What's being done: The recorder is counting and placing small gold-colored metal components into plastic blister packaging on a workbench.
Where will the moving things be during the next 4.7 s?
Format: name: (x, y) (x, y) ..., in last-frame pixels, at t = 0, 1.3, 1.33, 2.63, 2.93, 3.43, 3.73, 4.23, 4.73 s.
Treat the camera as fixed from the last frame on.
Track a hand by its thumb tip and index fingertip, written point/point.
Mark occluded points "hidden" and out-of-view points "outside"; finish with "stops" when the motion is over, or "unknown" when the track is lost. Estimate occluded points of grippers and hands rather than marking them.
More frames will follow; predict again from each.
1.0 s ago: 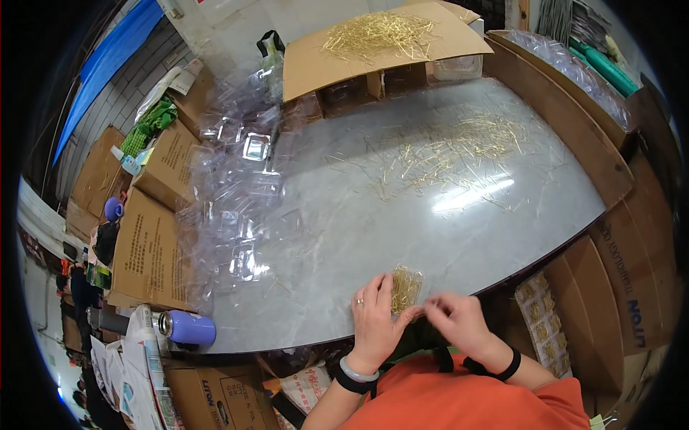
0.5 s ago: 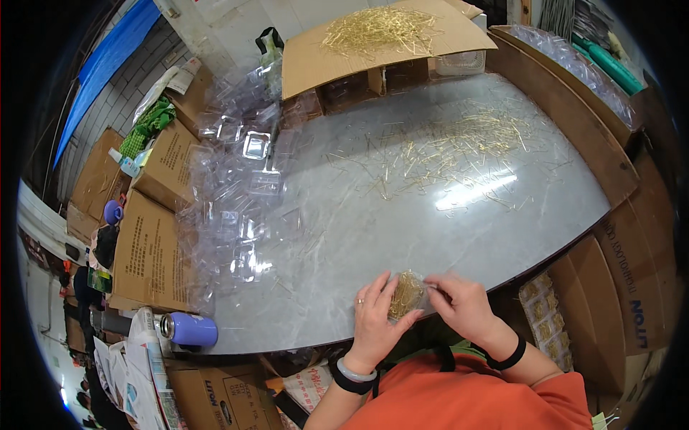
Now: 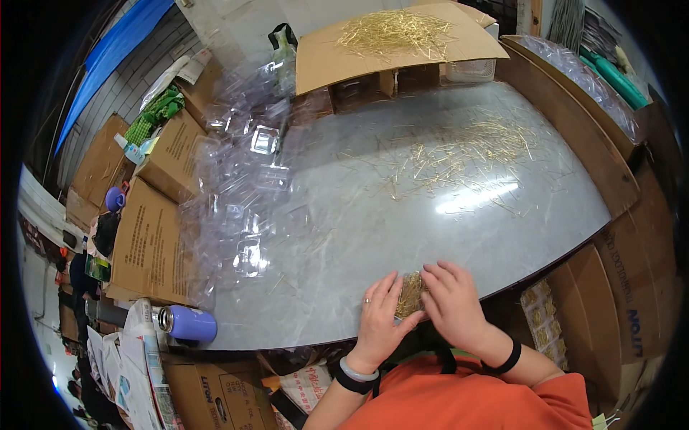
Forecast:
left hand: (419, 314)/(399, 278) (366, 321)/(375, 274) (360, 321)/(373, 272) (400, 299)/(399, 276) (405, 306)/(403, 277) (417, 304)/(412, 282) (411, 302)/(403, 284) (405, 309)/(399, 288) (401, 306)/(397, 285)
right hand: (425, 296)/(423, 275) (396, 325)/(400, 288) (398, 323)/(401, 286) (427, 306)/(430, 299) (417, 316)/(413, 307) (432, 303)/(426, 289) (462, 285)/(456, 268) (485, 252)/(484, 225) (552, 156)/(563, 151)

